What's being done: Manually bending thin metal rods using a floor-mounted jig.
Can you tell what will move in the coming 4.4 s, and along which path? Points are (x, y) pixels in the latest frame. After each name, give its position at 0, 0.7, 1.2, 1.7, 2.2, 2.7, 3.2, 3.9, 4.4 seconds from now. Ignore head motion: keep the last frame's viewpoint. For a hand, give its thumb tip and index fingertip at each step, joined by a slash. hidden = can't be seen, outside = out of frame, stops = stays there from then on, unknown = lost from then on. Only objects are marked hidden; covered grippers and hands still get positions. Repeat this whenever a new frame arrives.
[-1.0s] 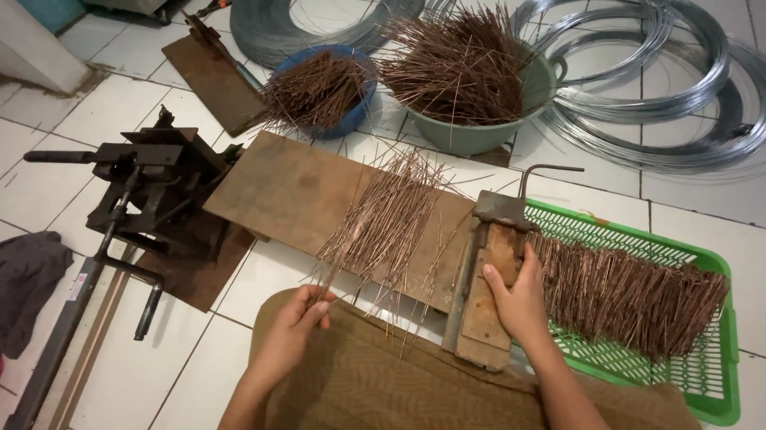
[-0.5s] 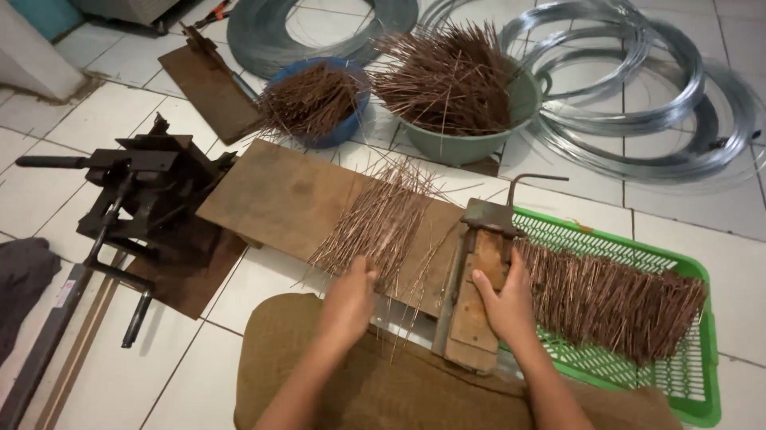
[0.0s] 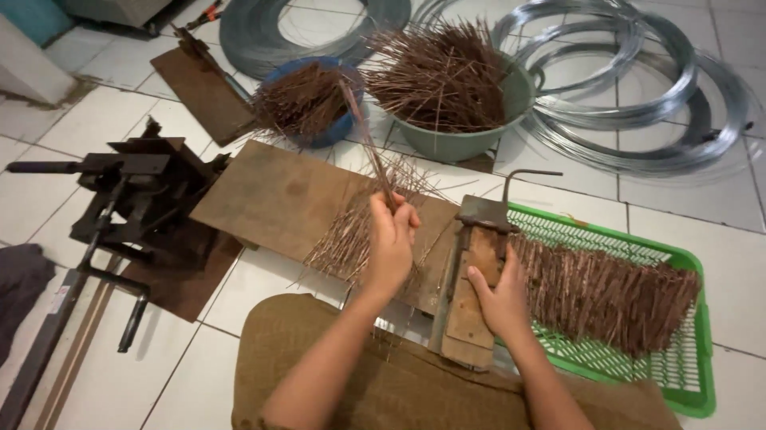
small bunch of thin copper rods: (372, 153) (395, 228) (430, 238) (379, 278) (451, 261) (512, 224) (503, 216) (501, 208) (508, 214)
left hand: (403, 207)/(403, 204) (389, 211)/(391, 199) (440, 225)/(444, 215) (366, 253)/(371, 241) (454, 248)/(468, 239) (530, 233)/(540, 225) (516, 221)/(529, 215) (512, 234)/(521, 218) (521, 239)/(530, 224)
right hand: (469, 264)/(510, 246) (504, 256)/(508, 242) (472, 298)/(467, 295) (436, 284)/(440, 285) (461, 310)/(437, 314) (496, 258)/(491, 251) (489, 253)/(485, 244) (481, 253)/(482, 245) (490, 249)/(491, 244)

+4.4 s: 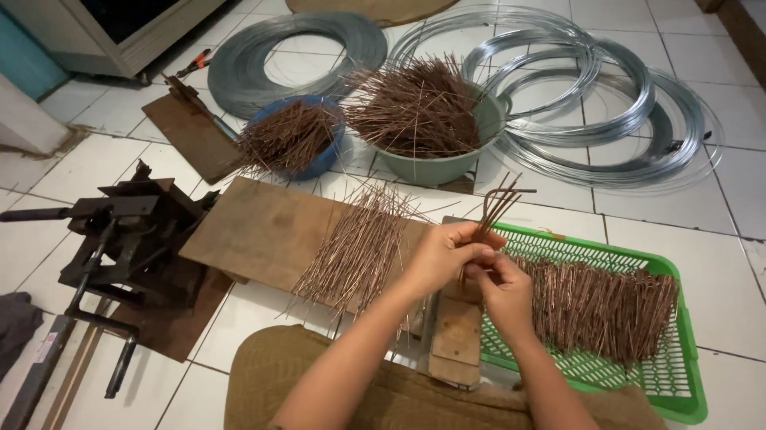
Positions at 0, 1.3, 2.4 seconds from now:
small bunch of thin copper rods: (482, 231) (494, 246) (479, 200)
left hand: (494, 253)/(502, 238) (495, 256)/(496, 244) (491, 197)/(487, 193)
right hand: (470, 265)/(471, 260) (481, 272)/(478, 264) (465, 219)/(469, 222)

